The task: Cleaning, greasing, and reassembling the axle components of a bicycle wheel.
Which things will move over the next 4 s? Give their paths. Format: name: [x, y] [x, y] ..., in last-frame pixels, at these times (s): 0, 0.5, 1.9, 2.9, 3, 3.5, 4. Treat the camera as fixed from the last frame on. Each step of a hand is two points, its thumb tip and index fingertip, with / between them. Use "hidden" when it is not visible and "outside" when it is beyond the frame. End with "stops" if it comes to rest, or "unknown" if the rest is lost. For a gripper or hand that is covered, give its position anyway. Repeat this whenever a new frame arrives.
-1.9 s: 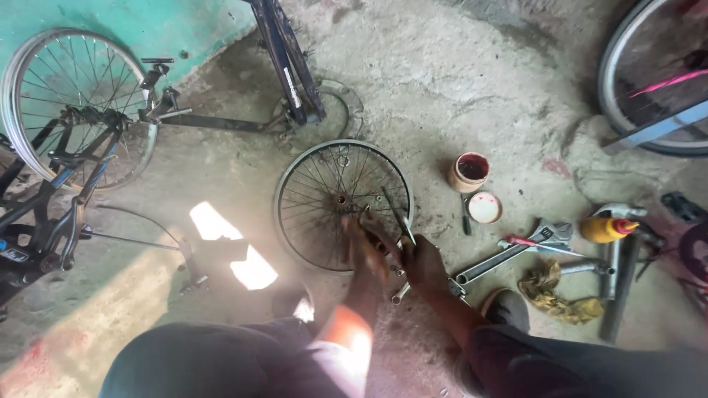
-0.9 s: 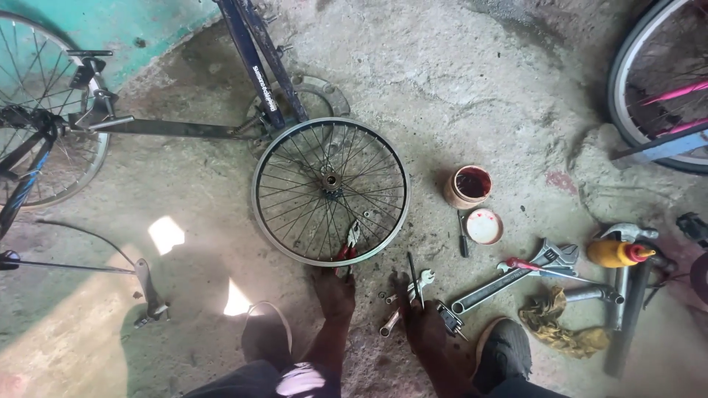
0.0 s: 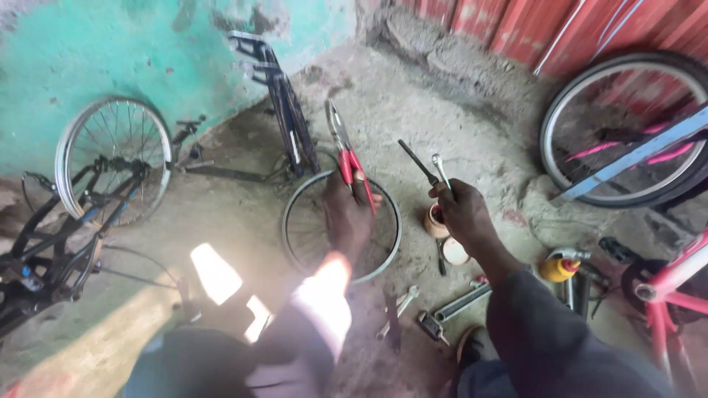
red-handled pliers: [346, 155] [388, 234] [374, 236] [381, 235] [372, 231] [386, 238] [389, 240]
threaded wheel axle with cone nut: [426, 171] [403, 196] [389, 202] [386, 200] [377, 196] [395, 204] [398, 203]
silver combination wrench: [445, 179] [443, 201] [427, 210] [418, 244] [424, 248] [415, 249] [416, 246]
left hand: [353, 176]/[357, 184] [389, 257]/[394, 252] [385, 242]/[381, 261] [387, 245]/[389, 255] [382, 240]/[388, 253] [385, 251]/[392, 255] [394, 257]/[398, 252]
right hand: [440, 190]/[432, 200] [434, 205]/[425, 223] [427, 204]/[415, 209] [429, 215]/[417, 239] [442, 212]/[418, 235] [424, 224]/[409, 245] [425, 217]/[416, 248]

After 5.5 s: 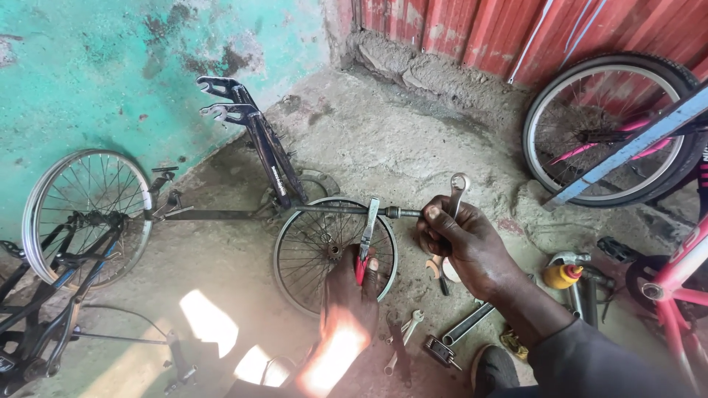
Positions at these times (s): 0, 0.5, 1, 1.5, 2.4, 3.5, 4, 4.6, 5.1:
red-handled pliers: [364, 248] [362, 245] [363, 245] [364, 248] [364, 248] [352, 241] [368, 242] [376, 245] [382, 249]
threaded wheel axle with cone nut: [367, 211] [368, 208] [367, 209] [367, 209] [367, 209] [355, 213] [375, 215] [385, 219] [396, 219]
silver combination wrench: [448, 221] [451, 217] [449, 230] [450, 232] [453, 222] [423, 242] [408, 254] [406, 260] [439, 233]
left hand: [369, 265]/[372, 254] [370, 263]/[373, 253] [370, 264]/[372, 252] [370, 263]/[372, 251] [371, 263]/[372, 254] [349, 253]/[370, 274] [361, 255]/[383, 277] [374, 259]/[383, 278] [377, 260]/[386, 290]
right hand: [430, 212]/[426, 223] [425, 226]/[423, 217] [434, 209]/[427, 237] [431, 214]/[423, 240] [430, 228]/[428, 217] [418, 232]/[402, 234] [415, 230]/[397, 253] [415, 232]/[401, 259] [429, 233]/[427, 243]

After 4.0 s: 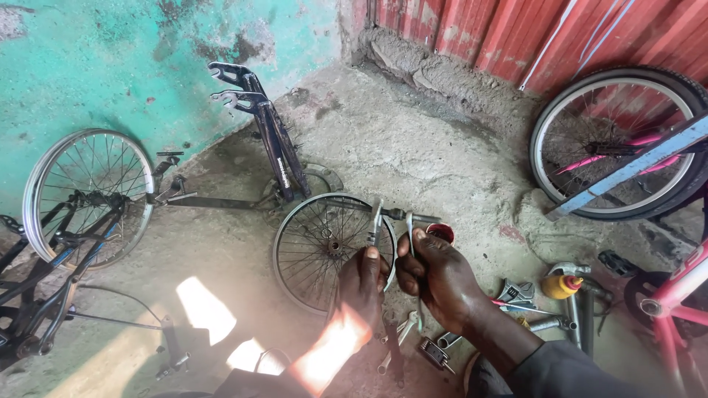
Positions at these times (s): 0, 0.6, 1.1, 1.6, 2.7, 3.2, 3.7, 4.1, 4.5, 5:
red-handled pliers: [373, 238] [381, 242] [388, 245] [385, 247] [387, 245] [383, 247] [385, 246] [385, 251] [361, 229] [381, 243]
threaded wheel axle with cone nut: [382, 211] [391, 216] [403, 216] [395, 220] [398, 221] [393, 217] [394, 220] [405, 235] [379, 201] [397, 214]
silver combination wrench: [413, 252] [410, 258] [445, 232] [413, 267] [456, 224] [414, 266] [414, 270] [445, 239] [471, 224] [443, 261]
left hand: [366, 250]/[386, 273] [379, 255]/[386, 274] [382, 256]/[389, 286] [385, 259]/[390, 278] [379, 262]/[385, 293] [382, 261]/[383, 275] [384, 261]/[391, 282] [372, 265]/[371, 296] [366, 241]/[358, 262] [373, 259]/[371, 259]
right hand: [421, 228]/[402, 251] [421, 230]/[405, 256] [435, 232]/[433, 242] [424, 240]/[406, 259] [432, 236]/[436, 237] [422, 245]/[411, 258] [424, 242]/[411, 262] [433, 247]/[425, 237] [455, 216]/[444, 222] [436, 222]/[426, 248]

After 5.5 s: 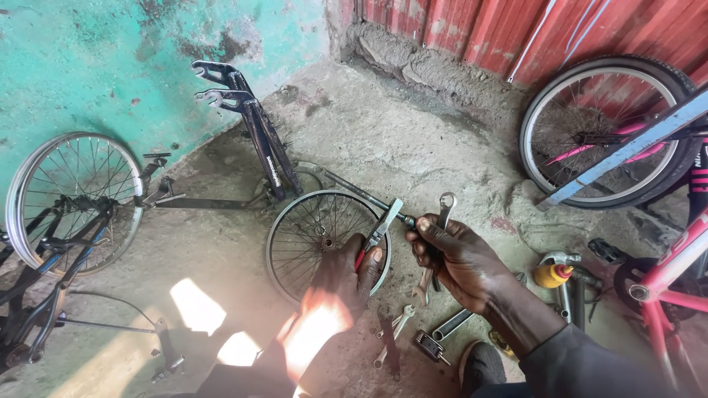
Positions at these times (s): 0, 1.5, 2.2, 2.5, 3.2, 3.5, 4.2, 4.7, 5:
red-handled pliers: [374, 238] [358, 223] [376, 235] [379, 238] [389, 250] [389, 253] [380, 251] [377, 228] [378, 227]
threaded wheel axle with cone nut: [387, 208] [370, 186] [391, 200] [394, 202] [408, 211] [410, 215] [406, 222] [389, 200] [388, 200]
silver combination wrench: [436, 245] [427, 241] [412, 249] [409, 252] [443, 248] [446, 235] [437, 235] [404, 244] [407, 246]
left hand: [365, 256]/[364, 254] [363, 245]/[363, 246] [380, 258]/[385, 260] [383, 260]/[392, 262] [388, 274]/[394, 256] [390, 275]/[392, 260] [381, 252]/[354, 248] [372, 243]/[378, 263] [375, 243]/[379, 262]
right hand: [422, 227]/[416, 229] [444, 217]/[418, 233] [423, 222]/[406, 240] [423, 222]/[405, 243] [441, 233]/[423, 248] [441, 238]/[430, 243] [420, 243]/[431, 241] [400, 234]/[390, 243] [422, 218]/[390, 235]

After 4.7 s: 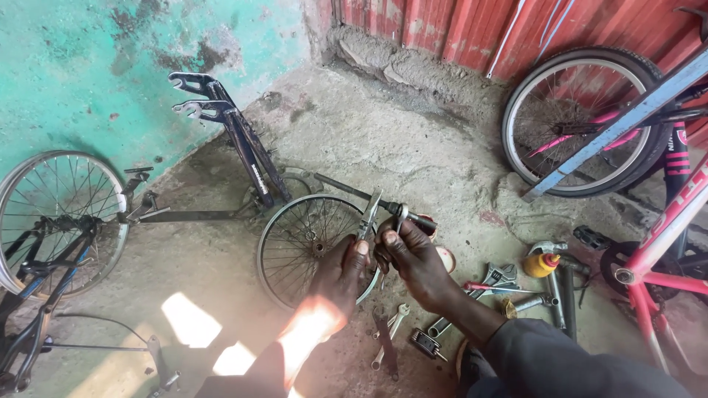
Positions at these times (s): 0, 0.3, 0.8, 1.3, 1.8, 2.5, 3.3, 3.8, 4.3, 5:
red-handled pliers: [364, 229] [365, 228] [367, 249] [371, 252] [362, 245] [365, 248] [361, 243] [350, 251] [360, 240] [351, 241]
threaded wheel axle with cone nut: [375, 200] [374, 201] [387, 215] [383, 208] [379, 215] [386, 221] [380, 213] [382, 229] [380, 211] [380, 219]
silver combination wrench: [392, 243] [394, 246] [423, 229] [403, 268] [391, 266] [415, 248] [387, 267] [436, 231] [389, 266] [439, 230]
left hand: [360, 243]/[367, 263] [362, 244]/[368, 262] [361, 251]/[371, 282] [367, 254]/[384, 262] [371, 269]/[382, 268] [373, 270]/[368, 277] [372, 264]/[382, 262] [340, 268]/[341, 268] [368, 265]/[379, 264] [347, 253]/[344, 254]
right hand: [387, 233]/[377, 243] [407, 217]/[377, 235] [409, 233]/[411, 243] [403, 225]/[391, 248] [393, 233]/[379, 256] [409, 241]/[401, 261] [400, 238]/[380, 255] [402, 252]/[397, 244] [399, 236]/[383, 255] [405, 249]/[410, 248]

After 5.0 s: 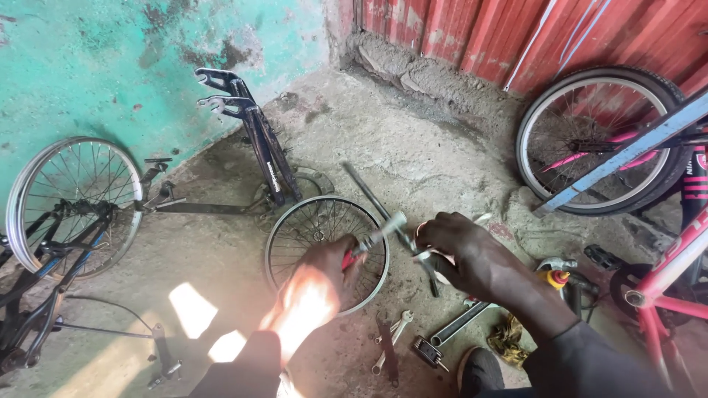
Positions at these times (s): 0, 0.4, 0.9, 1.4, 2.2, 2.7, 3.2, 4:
red-handled pliers: [363, 245] [368, 237] [367, 240] [285, 215] [284, 210] [284, 211] [282, 209] [288, 220]
threaded wheel axle with cone nut: [393, 224] [387, 212] [428, 187] [377, 220] [386, 216] [386, 216] [387, 214] [395, 212]
silver combination wrench: [451, 238] [439, 267] [471, 245] [453, 243] [465, 243] [464, 244] [463, 234] [454, 267]
left hand: [358, 256]/[355, 258] [352, 259]/[356, 240] [364, 260]/[366, 258] [309, 205]/[317, 211] [322, 215]/[319, 210] [323, 214]/[320, 210] [321, 214]/[317, 208] [301, 231]/[302, 226]
right hand: [417, 255]/[422, 254] [431, 224]/[413, 250] [467, 208]/[448, 222] [432, 233]/[425, 219] [455, 208]/[442, 230] [451, 208]/[444, 238] [445, 220]/[444, 214] [438, 222]/[426, 242]

